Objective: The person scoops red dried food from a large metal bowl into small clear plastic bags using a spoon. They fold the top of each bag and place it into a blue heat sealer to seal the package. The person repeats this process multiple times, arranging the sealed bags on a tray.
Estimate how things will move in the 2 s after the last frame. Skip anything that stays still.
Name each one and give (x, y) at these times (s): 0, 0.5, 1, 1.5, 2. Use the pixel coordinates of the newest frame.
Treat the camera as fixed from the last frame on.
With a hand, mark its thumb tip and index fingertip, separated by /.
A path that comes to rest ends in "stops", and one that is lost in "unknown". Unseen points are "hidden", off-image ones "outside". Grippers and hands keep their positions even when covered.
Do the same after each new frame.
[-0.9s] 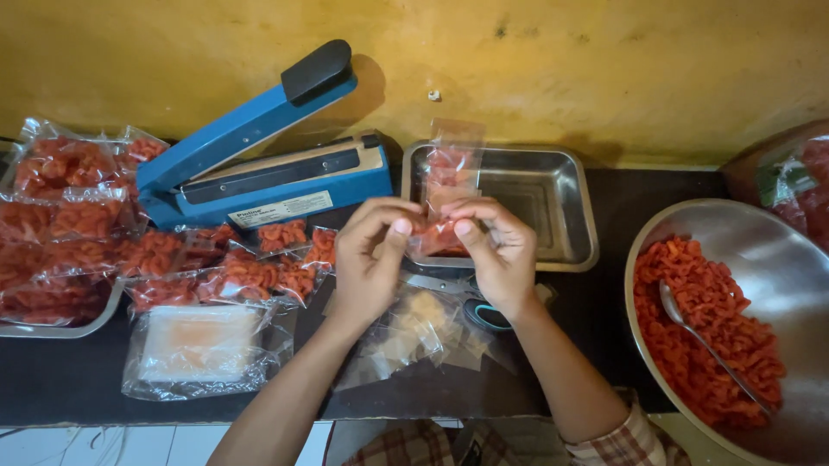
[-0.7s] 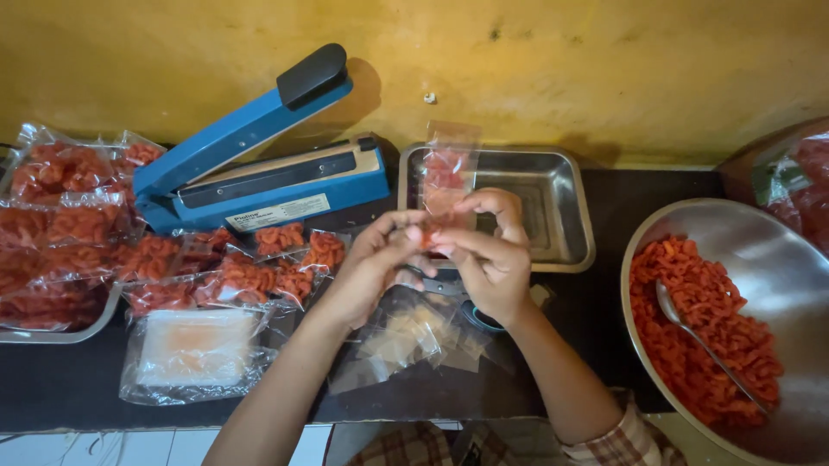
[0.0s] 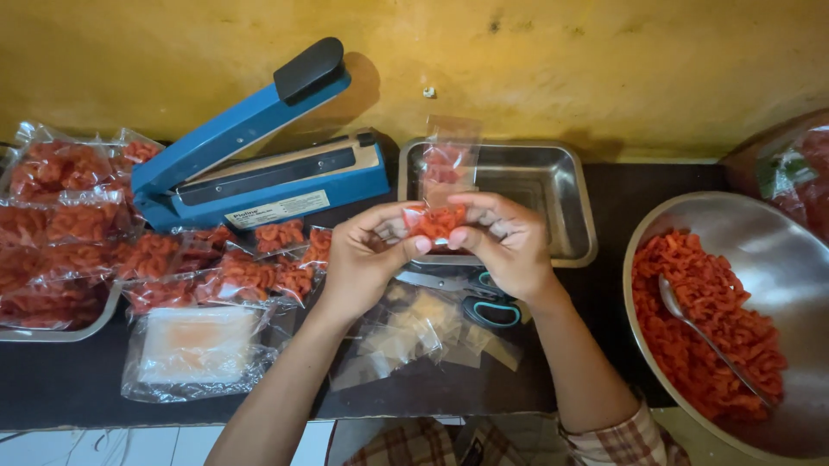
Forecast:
small clear plastic bag of red dried food: (438, 221) (438, 221) (439, 219) (432, 205) (445, 217)
left hand: (425, 243)/(422, 208) (431, 239)/(420, 209) (428, 239)/(423, 210) (418, 224)/(413, 193) (429, 233)/(407, 177)
right hand: (454, 235)/(452, 201) (450, 235)/(456, 202) (454, 235)/(456, 199) (473, 216)/(480, 199) (470, 213)/(464, 201)

